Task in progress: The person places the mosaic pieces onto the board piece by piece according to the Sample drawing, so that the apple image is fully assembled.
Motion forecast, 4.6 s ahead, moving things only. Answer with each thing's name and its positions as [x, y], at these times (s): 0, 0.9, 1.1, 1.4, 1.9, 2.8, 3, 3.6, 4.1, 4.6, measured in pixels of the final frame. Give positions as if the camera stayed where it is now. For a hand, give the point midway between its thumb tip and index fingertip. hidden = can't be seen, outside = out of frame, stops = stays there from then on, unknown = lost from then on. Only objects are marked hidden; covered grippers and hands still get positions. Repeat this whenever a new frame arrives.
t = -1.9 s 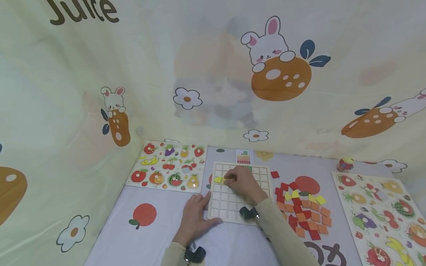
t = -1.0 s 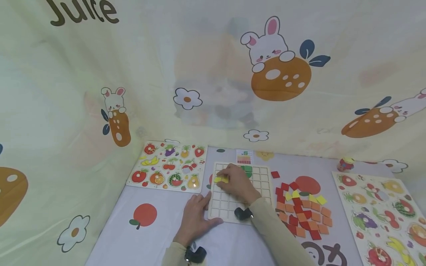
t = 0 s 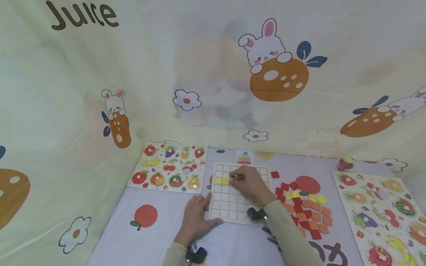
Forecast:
yellow square tile: [288, 196] [288, 195] [288, 195] [286, 194] [288, 186] [264, 182] [262, 182] [239, 179] [234, 182] [233, 182]
right hand: [237, 178] [291, 195] [291, 196] [290, 194] [292, 184] [274, 177] [270, 177] [250, 176] [244, 181] [242, 182]

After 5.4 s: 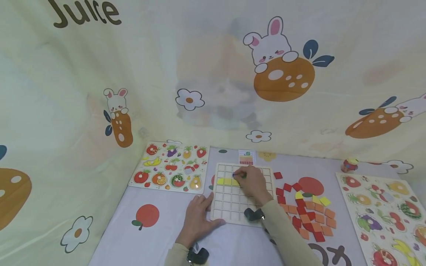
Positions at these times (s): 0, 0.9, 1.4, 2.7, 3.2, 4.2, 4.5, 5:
yellow square tile: [299, 195] [299, 195] [299, 194] [264, 178] [243, 181] stops
right hand: [241, 174] [300, 183] [302, 193] [270, 176] [250, 180] stops

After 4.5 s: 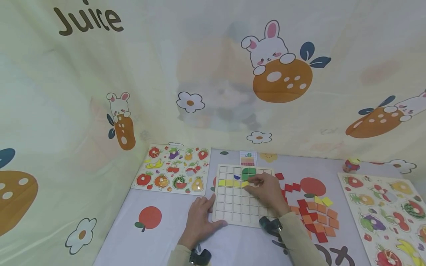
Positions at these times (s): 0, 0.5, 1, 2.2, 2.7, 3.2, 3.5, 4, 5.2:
yellow square tile: [328, 202] [328, 202] [328, 202] [319, 192] [281, 181] [256, 183] [254, 185] stops
right hand: [252, 183] [252, 183] [289, 180] [320, 187] [287, 179] [262, 181] [261, 183] [261, 183] [318, 197]

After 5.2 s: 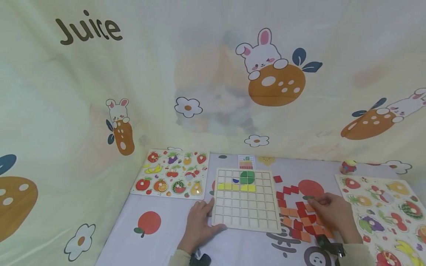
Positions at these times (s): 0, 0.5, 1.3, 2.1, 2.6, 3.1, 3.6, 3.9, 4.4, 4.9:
yellow square tile: [313, 199] [315, 203] [314, 197] [271, 191] [261, 188] [265, 182] [263, 187] [263, 187] [259, 188] [259, 188]
right hand: [317, 199] [317, 202] [318, 193] [283, 183] [267, 184] [270, 182] [268, 185] [266, 186] stops

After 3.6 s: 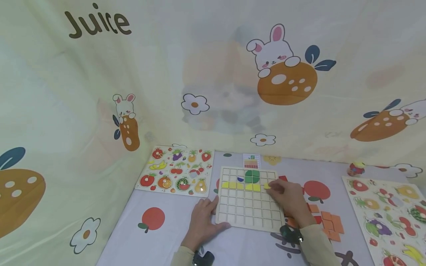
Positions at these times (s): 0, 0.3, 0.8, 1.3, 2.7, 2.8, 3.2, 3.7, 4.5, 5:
right hand: [273, 185] [271, 186] [270, 186] [268, 184] [249, 177] [248, 178] [247, 179] [274, 173] [301, 207] [302, 209]

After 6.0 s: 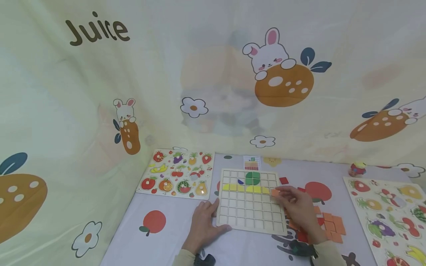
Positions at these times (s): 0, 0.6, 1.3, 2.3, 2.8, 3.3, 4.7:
orange square tile: [275, 193] [268, 197] stops
orange square tile: [317, 210] [317, 210] [317, 210] [316, 210] [304, 195] [275, 196] [267, 206]
right hand: [280, 189] [273, 194] [273, 194] [319, 206] [307, 190] [280, 192] [289, 197]

